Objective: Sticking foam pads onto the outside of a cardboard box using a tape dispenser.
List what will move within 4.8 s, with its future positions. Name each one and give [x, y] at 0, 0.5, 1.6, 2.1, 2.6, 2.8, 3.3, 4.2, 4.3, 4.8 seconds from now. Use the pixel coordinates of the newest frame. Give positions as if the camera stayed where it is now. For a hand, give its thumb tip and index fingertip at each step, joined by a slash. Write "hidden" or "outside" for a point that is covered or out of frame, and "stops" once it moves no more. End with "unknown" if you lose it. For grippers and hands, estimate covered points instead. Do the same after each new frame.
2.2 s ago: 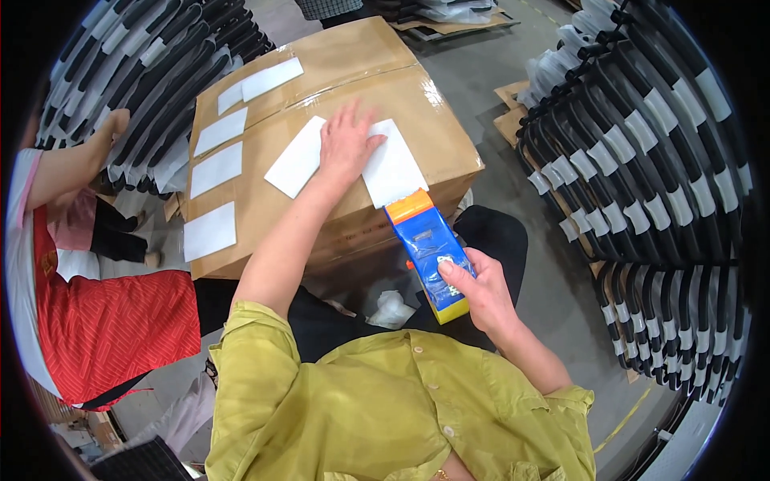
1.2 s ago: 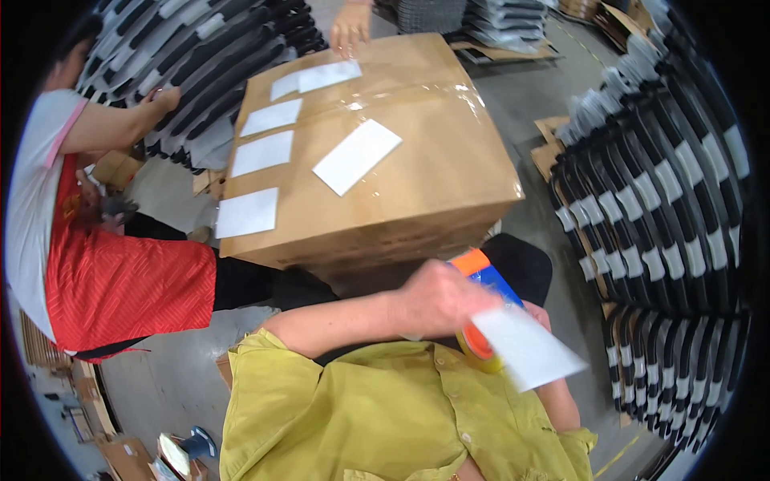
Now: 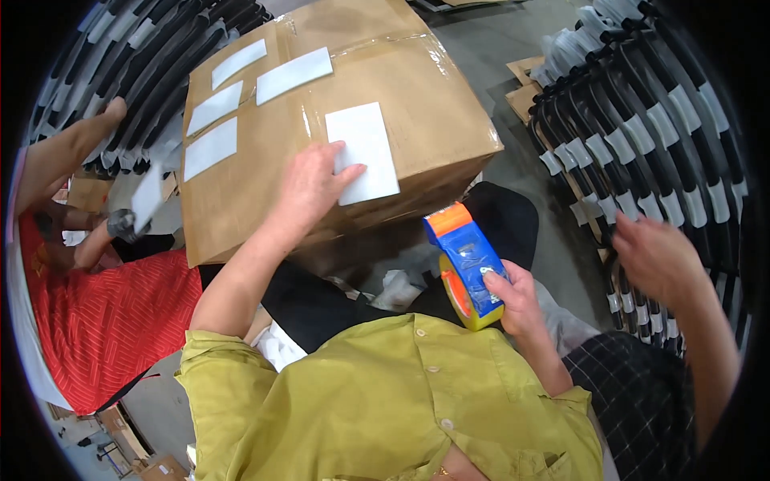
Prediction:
blue and orange tape dispenser: [464, 265] [446, 293] [386, 273] [411, 291] [443, 306] [444, 248] [528, 226] [507, 81] [506, 71] [498, 69]
white foam pad: [362, 153] [370, 155] [370, 155] [383, 174] [487, 248] [482, 438] [224, 136] [221, 143] stops
open cardboard box of foam pads: [271, 339] [271, 339] [271, 339] [271, 339] [271, 339] [271, 339] [271, 339] [288, 385] [295, 391] [306, 376]
left hand: [357, 169]/[340, 146] [418, 226]/[420, 238] [349, 108]/[347, 95] [378, 188]/[395, 201] [422, 258]/[427, 241] [438, 349]/[449, 342] [228, 157]/[217, 139] [331, 368]/[334, 371] [345, 374]/[349, 377] [346, 351]/[351, 353]
right hand: [489, 277]/[475, 273] [468, 338]/[467, 311] [405, 286]/[398, 280] [427, 312]/[426, 302] [465, 301]/[450, 288] [473, 258]/[455, 261] [548, 229]/[537, 226] [511, 105]/[512, 106] [510, 94]/[512, 97] [501, 90]/[501, 91]

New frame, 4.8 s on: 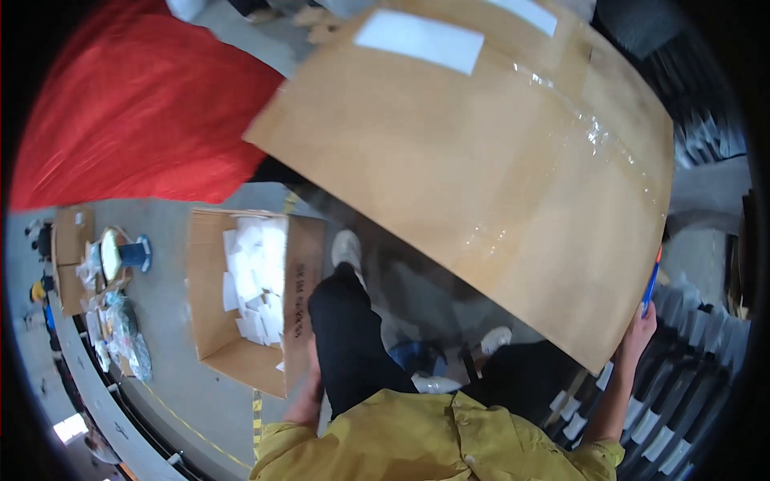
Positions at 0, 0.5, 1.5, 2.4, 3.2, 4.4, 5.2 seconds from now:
blue and orange tape dispenser: [652, 283] [650, 288] hidden hidden hidden [568, 398] [591, 436]
open cardboard box of foam pads: [255, 295] [221, 390] stops
bunch of white foam pads: hidden hidden hidden hidden [264, 299] [156, 291] [499, 171]
left hand: [309, 315]/[311, 319] [289, 144]/[293, 140] [250, 284]/[235, 292] [298, 291]/[276, 278] [275, 287]/[253, 269] [150, 327]/[132, 304] [501, 192]/[508, 116]
right hand: [636, 298]/[634, 294] [636, 304]/[637, 311] [605, 398]/[624, 377] [640, 401]/[654, 394] [628, 375]/[636, 371] [568, 396]/[567, 400] [578, 452]/[582, 444]

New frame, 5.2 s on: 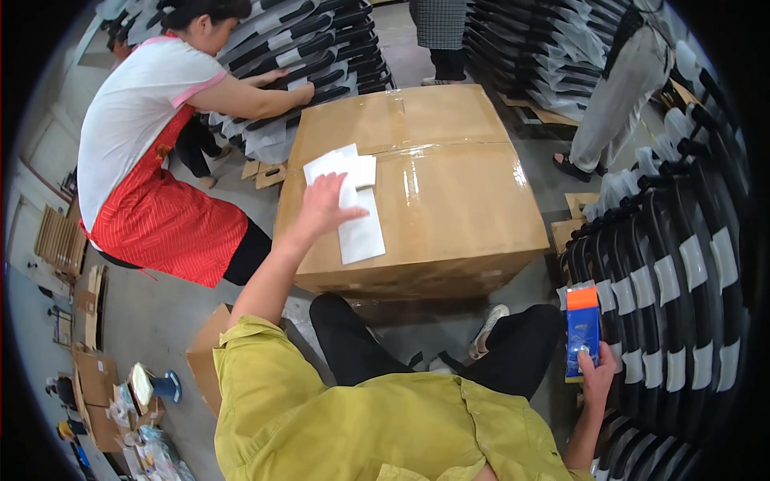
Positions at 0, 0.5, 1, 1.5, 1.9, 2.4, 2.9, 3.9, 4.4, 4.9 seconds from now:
blue and orange tape dispenser: [582, 332] [540, 346] [538, 347] [514, 354] [507, 355] [508, 344] [506, 314] [503, 372] [508, 346] [498, 345]
bunch of white foam pads: [349, 198] [375, 184] [360, 188] stops
white foam pad: hidden hidden [478, 217] [495, 226] [486, 220] [489, 224] [488, 227] [553, 369] [486, 155] [488, 149]
left hand: [355, 207]/[338, 172] [391, 190]/[397, 171] [481, 249]/[488, 222] [522, 299]/[514, 304] [489, 264]/[490, 229] [509, 285]/[504, 290] [481, 193]/[478, 181] [508, 323]/[515, 320] [479, 167]/[470, 152] [373, 201]/[363, 172]
right hand: [580, 353]/[584, 346] [537, 382]/[545, 367] [536, 385]/[546, 366] [506, 399]/[519, 378] [503, 394]/[512, 377] [505, 386]/[513, 368] [514, 335]/[510, 328] [527, 369]/[514, 363] [531, 345]/[515, 349] [517, 341]/[505, 341]

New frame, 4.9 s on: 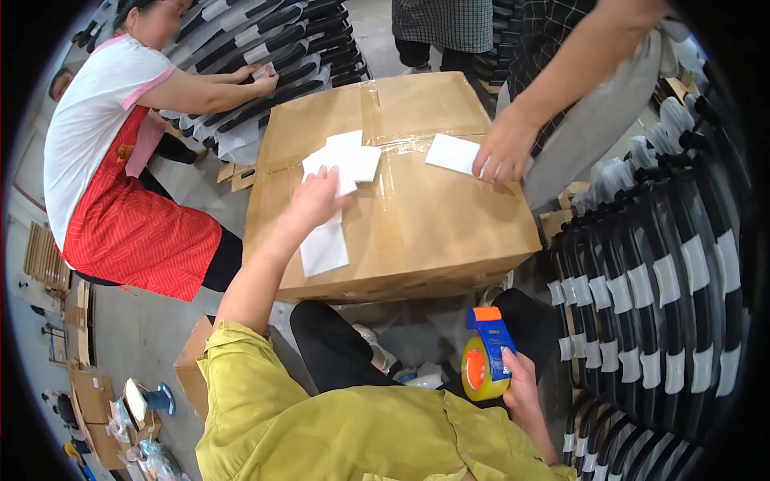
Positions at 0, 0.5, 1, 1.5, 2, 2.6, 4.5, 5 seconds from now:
blue and orange tape dispenser: [487, 354] [492, 364] [468, 369] [434, 371] [426, 373] [427, 370] [498, 347] [487, 350]
white foam pad: hidden [429, 235] [427, 242] [427, 242] [427, 242] [427, 242] [560, 206] [459, 144]
left hand: [347, 205]/[334, 173] [447, 283]/[447, 241] [471, 309]/[465, 314] [426, 312]/[427, 321] [417, 310]/[418, 324] [423, 223]/[420, 225] [501, 193]/[509, 177] [413, 160]/[409, 130]
right hand: [508, 350]/[495, 349] [505, 389]/[498, 375] [470, 411]/[477, 389] [436, 416]/[449, 392] [424, 419]/[437, 394] [429, 406]/[433, 389] [523, 342]/[507, 343] [510, 351]/[495, 352]

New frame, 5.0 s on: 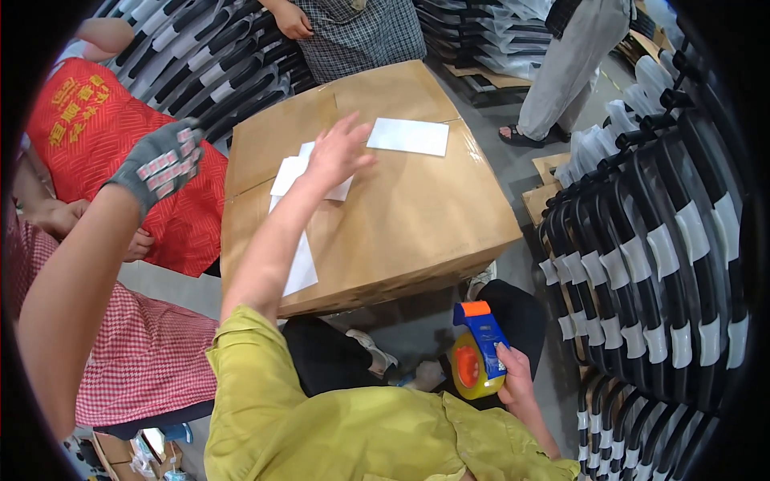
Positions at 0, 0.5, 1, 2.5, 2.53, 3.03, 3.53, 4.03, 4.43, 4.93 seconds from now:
blue and orange tape dispenser: [479, 349] [474, 370] [491, 369] [469, 338] [470, 335] [469, 356] [473, 356] [478, 357] [479, 349] [477, 368]
white foam pad: hidden [319, 190] [409, 252] [425, 273] [428, 267] [426, 287] outside [262, 137] [278, 155] [273, 166]
left hand: [378, 161]/[371, 129] [328, 208]/[328, 170] [386, 235]/[411, 212] [402, 209]/[392, 195] [392, 199]/[380, 185] [439, 281]/[451, 283] [470, 431]/[465, 431] [258, 161]/[251, 146] [286, 167]/[275, 156] [323, 221]/[322, 194]
right hand: [503, 347]/[488, 349] [496, 368]/[481, 369] [510, 385]/[499, 372] [489, 359]/[485, 349] [489, 355]/[483, 345] [485, 378]/[483, 365] [495, 349]/[481, 354] [495, 353]/[489, 358] [493, 345]/[484, 352] [490, 367]/[483, 369]

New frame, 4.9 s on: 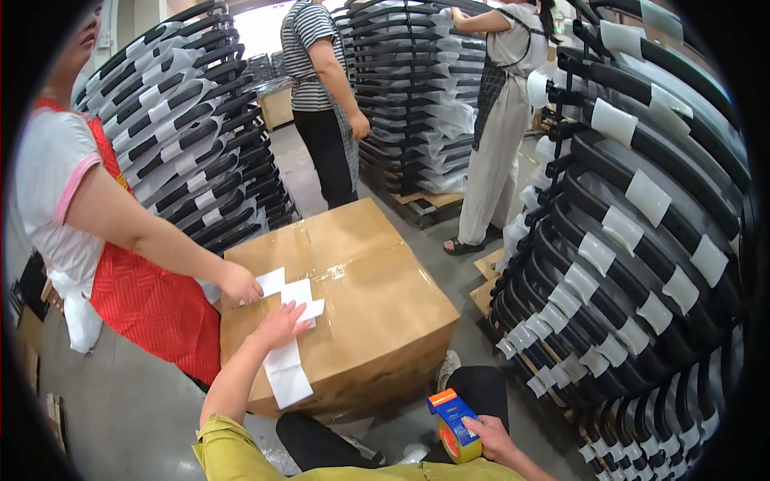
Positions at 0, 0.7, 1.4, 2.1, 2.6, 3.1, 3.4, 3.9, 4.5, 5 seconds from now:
blue and orange tape dispenser: [455, 426] [468, 412] [452, 421] [443, 382] [442, 395] [452, 403] [469, 411] [461, 409] [455, 420] [469, 404]
white foam pad: [301, 314] [384, 338] [381, 339] [385, 336] [382, 347] [493, 408] [407, 271] [376, 251] [379, 173] hidden
white foam pad: [296, 293] [296, 293] [296, 293] [296, 293] [296, 293] [296, 293] [296, 293] [296, 293] [300, 293] [386, 333]
left hand: [307, 328]/[304, 308] [394, 364]/[400, 334] [418, 379]/[425, 387] [377, 316]/[369, 309] [386, 356]/[401, 365] [452, 421]/[458, 417] [371, 275]/[377, 261] [355, 276]/[354, 263] [309, 316]/[304, 307] [355, 329]/[364, 327]
right hand: [465, 421]/[461, 426] [486, 438]/[485, 424] [473, 450]/[473, 427] [463, 394]/[461, 392] [457, 401]/[456, 402] [468, 399]/[459, 407] [486, 398]/[474, 407] [477, 402]/[470, 408] [468, 416]/[461, 421] [486, 406]/[475, 406]

